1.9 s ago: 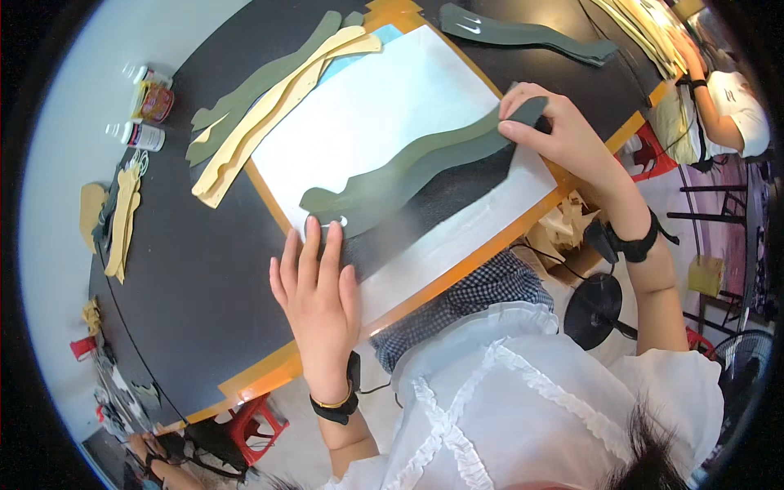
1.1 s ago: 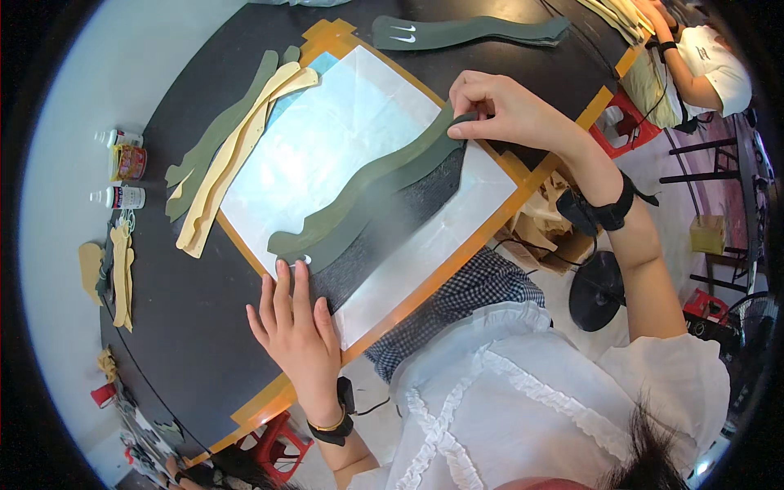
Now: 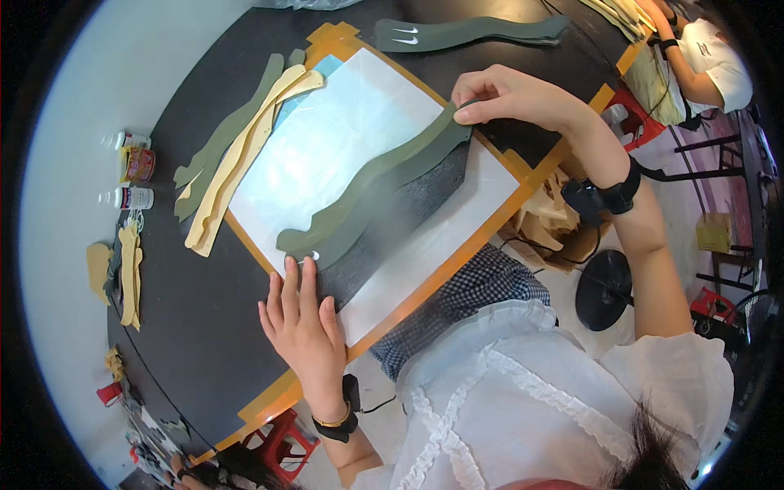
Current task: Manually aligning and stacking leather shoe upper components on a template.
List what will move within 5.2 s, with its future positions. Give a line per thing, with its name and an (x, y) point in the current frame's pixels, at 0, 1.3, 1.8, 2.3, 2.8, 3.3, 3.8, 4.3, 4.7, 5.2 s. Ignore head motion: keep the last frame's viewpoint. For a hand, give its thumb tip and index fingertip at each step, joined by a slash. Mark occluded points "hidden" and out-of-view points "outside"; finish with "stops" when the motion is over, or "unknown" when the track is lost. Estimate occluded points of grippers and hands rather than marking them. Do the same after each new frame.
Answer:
olive green and black mesh shoe panel: (365, 181) (365, 181) (365, 181) (365, 181) (365, 181) (365, 181) (365, 181) (408, 184) (335, 277) (177, 447)
dark green strip with white swoosh: (385, 186) (429, 164) (432, 170) (431, 167) (433, 169) (444, 143) (438, 161) (425, 165) (358, 215) (246, 322)
left hand: (321, 297)/(305, 263) (407, 170)/(441, 149) (411, 172)/(441, 150) (405, 172)/(439, 150) (410, 169)/(442, 153) (414, 169)/(447, 153) (415, 165)/(446, 138) (410, 167)/(381, 139) (359, 215)/(337, 188) (197, 169)/(197, 163)
right hand: (460, 122)/(469, 121) (460, 142)/(471, 129) (463, 143)/(471, 129) (449, 131)/(464, 122) (463, 144)/(470, 129) (466, 144)/(473, 125) (483, 153)/(467, 132) (485, 153)/(459, 138) (503, 137)/(480, 131) (523, 188)/(505, 182)

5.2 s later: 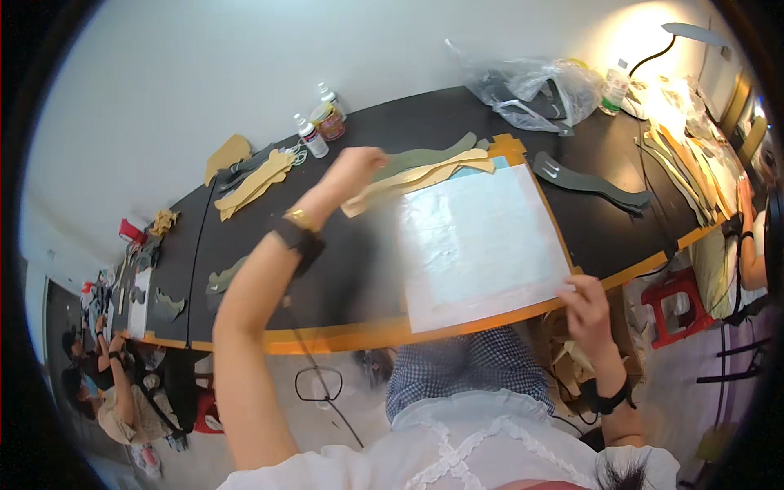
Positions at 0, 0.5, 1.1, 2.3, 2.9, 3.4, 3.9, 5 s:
dark green strip with white swoosh: (348, 269) (249, 278) stops
olive green and black mesh shoe panel: (423, 157) (407, 154) (401, 157) (459, 173) (438, 195) (358, 125) (322, 131) (478, 249)
tan backing paper: hidden (428, 172) (440, 162) (482, 199) (480, 210) (423, 164) (424, 176) (623, 361)
left hand: (380, 164)/(379, 160) (448, 161)/(445, 146) (446, 158)/(440, 144) (478, 123)/(469, 130) (415, 86)/(412, 96) (314, 82)/(318, 85) (266, 101)/(269, 101) (523, 226)/(518, 224)
right hand: (576, 300)/(567, 287) (578, 324)/(572, 315) (550, 325)/(541, 319) (567, 133)/(557, 149) (510, 144)/(511, 174) (493, 179)/(500, 213) (512, 220)/(519, 252) (623, 384)/(624, 377)

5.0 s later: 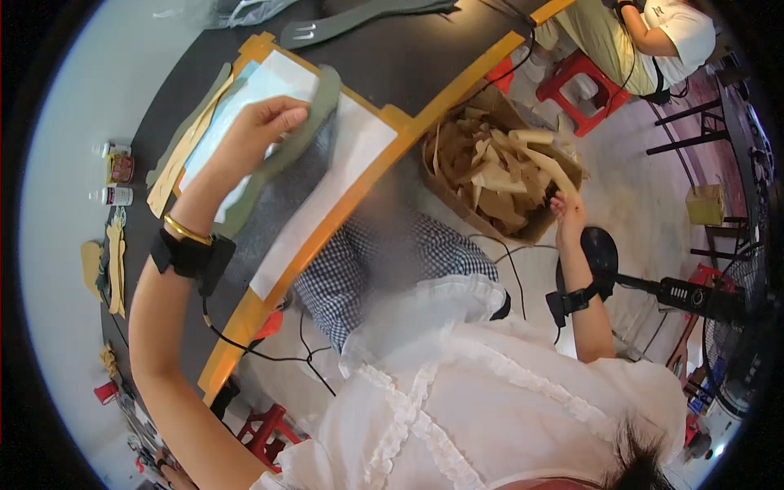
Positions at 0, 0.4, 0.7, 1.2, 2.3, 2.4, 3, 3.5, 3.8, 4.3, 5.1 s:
olive green and black mesh shoe panel: (282, 165) (279, 189) stops
tan backing paper: (551, 171) (481, 165) hidden hidden hidden hidden hidden hidden hidden hidden hidden
dark green strip with white swoosh: (365, 12) (365, 12) (365, 12) (365, 12) (365, 12) (365, 12) (365, 12) (365, 12) (365, 12) (370, 14) (326, 184)
left hand: (299, 112)/(303, 111) (218, 198)/(251, 201) (298, 198)/(316, 221) (361, 202)/(361, 196) (371, 284)/(365, 292) (362, 291)/(359, 304) (303, 292)/(305, 293) (330, 341)/(332, 339) (312, 286)/(313, 283) (300, 325)/(300, 321) (281, 268)/(232, 236)
right hand: (565, 194)/(563, 187) (483, 181)/(480, 178) (395, 180)/(398, 186) (413, 155)/(432, 226) (367, 169)/(374, 186) (363, 167)/(371, 185) (410, 156)/(403, 164) (388, 169)/(384, 177) (350, 185)/(345, 192) (391, 9)/(383, 2) (365, 180)/(336, 174)

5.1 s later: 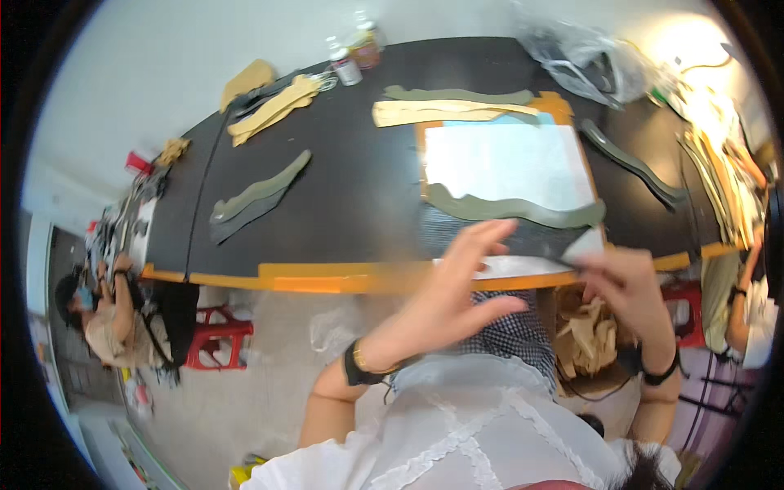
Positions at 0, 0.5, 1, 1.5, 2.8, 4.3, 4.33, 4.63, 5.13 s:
dark green strip with white swoosh: (557, 257) (586, 278) (650, 336) (645, 299) (645, 270) (638, 273) (644, 270) (641, 288) (571, 242)
left hand: (516, 287)/(513, 236) (530, 268)/(526, 255) (541, 258)/(552, 270) (557, 263)/(565, 275) (553, 252)/(550, 284) (559, 308)/(566, 297) (552, 307)/(557, 298) (410, 234)/(410, 208) (416, 236)/(415, 216)
right hand: (587, 281)/(578, 262) (565, 312)/(553, 261) (623, 295)/(610, 281) (580, 294)/(576, 279) (598, 279)/(569, 265) (609, 282)/(594, 240) (620, 277)/(604, 239) (656, 257)/(624, 245) (546, 237)/(545, 219)

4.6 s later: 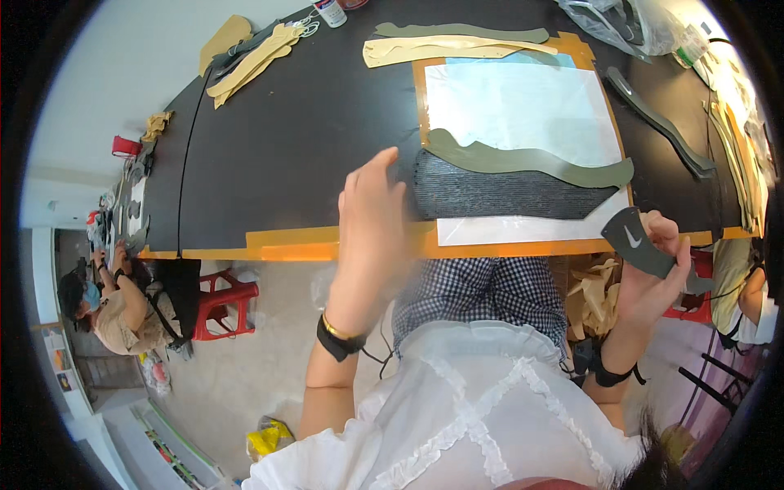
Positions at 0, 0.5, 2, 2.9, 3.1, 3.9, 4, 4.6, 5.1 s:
dark green strip with white swoosh: (668, 266) (592, 201) (551, 189) (544, 185) (544, 185) (545, 183) (545, 184) (567, 227) (554, 184)
left hand: (401, 187)/(399, 157) (409, 189)/(407, 166) (425, 193)/(434, 152) (440, 206)/(442, 186) (440, 204)/(441, 186) (442, 205)/(440, 186) (441, 205)/(440, 182) (431, 198)/(447, 173) (421, 186)/(432, 166)
right hand: (686, 233)/(653, 214) (566, 195)/(564, 172) (512, 196)/(514, 187) (509, 198)/(512, 190) (510, 197)/(513, 192) (509, 196)/(514, 192) (510, 198)/(515, 193) (519, 245)/(515, 230) (520, 193)/(520, 183)

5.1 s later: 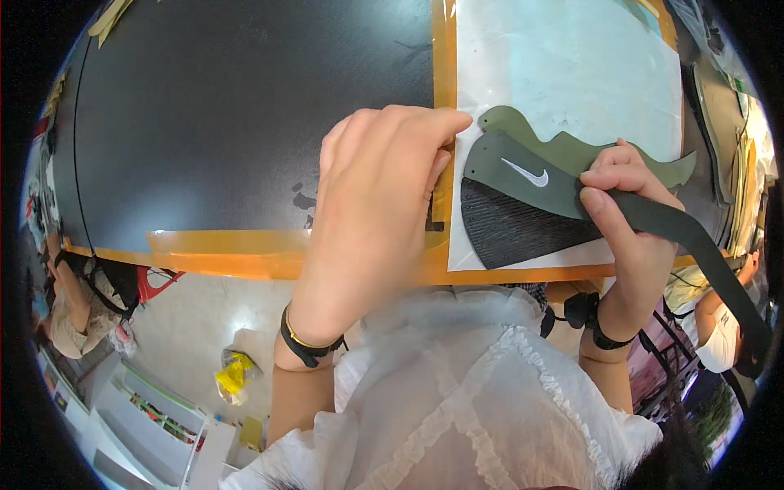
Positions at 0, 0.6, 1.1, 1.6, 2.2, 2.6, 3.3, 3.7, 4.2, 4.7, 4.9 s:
dark green strip with white swoosh: (637, 213) (633, 212) (631, 211) (628, 214) (628, 209) (630, 206) (540, 199) (615, 172) (605, 163) (578, 153) (577, 152)
left hand: (431, 152)/(460, 123) (440, 163)/(464, 128) (461, 180)/(466, 137) (461, 183)/(471, 150) (462, 183)/(480, 157) (455, 186)/(486, 161) (497, 218)/(545, 186) (500, 208)/(547, 174) (475, 203)/(517, 161) (441, 177)/(473, 130) (437, 174)/(467, 129)

